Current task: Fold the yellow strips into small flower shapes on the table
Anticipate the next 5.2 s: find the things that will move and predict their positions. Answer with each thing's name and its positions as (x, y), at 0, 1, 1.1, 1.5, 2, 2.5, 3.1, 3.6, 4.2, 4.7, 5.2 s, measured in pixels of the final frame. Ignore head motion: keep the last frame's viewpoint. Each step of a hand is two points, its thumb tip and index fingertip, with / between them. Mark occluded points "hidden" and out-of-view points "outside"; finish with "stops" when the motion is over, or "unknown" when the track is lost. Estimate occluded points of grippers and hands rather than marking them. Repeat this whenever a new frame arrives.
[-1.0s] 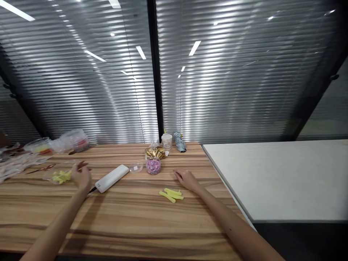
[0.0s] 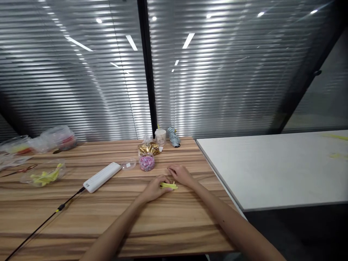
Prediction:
yellow strip: (169, 185) (165, 168) (165, 168) (167, 168) stops
yellow strip: (170, 187) (165, 170) (165, 170) (167, 169) stops
left hand: (172, 190)/(172, 185) (167, 171)/(169, 167) (166, 169)/(167, 166) (164, 168)/(165, 166) (163, 167)/(163, 167) (165, 169)/(164, 169) (164, 168)/(163, 167) (165, 169)/(165, 169) (163, 167)/(163, 167) stops
right hand: (170, 170)/(168, 172) (170, 169)/(167, 169) (171, 168)/(168, 168) (170, 172)/(169, 167) (171, 171)/(171, 169) (171, 169)/(173, 171) (172, 166)/(169, 165) (172, 167)/(171, 168) (173, 168)/(171, 167) (171, 171)/(171, 172) (171, 168)/(172, 170)

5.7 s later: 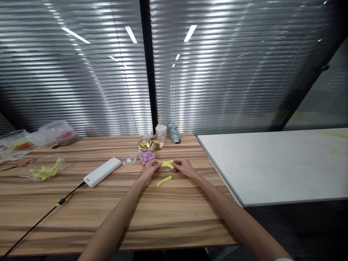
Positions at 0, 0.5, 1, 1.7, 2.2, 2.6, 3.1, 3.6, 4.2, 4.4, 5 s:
right hand: (172, 165)/(171, 167) (172, 164)/(173, 167) (173, 161)/(172, 164) (171, 164)/(172, 168) (167, 172)/(166, 160) (170, 167)/(165, 164) (171, 166)/(166, 165) (169, 164)/(167, 165) (171, 162)/(171, 164) (171, 162)/(170, 164) (169, 164)/(168, 160)

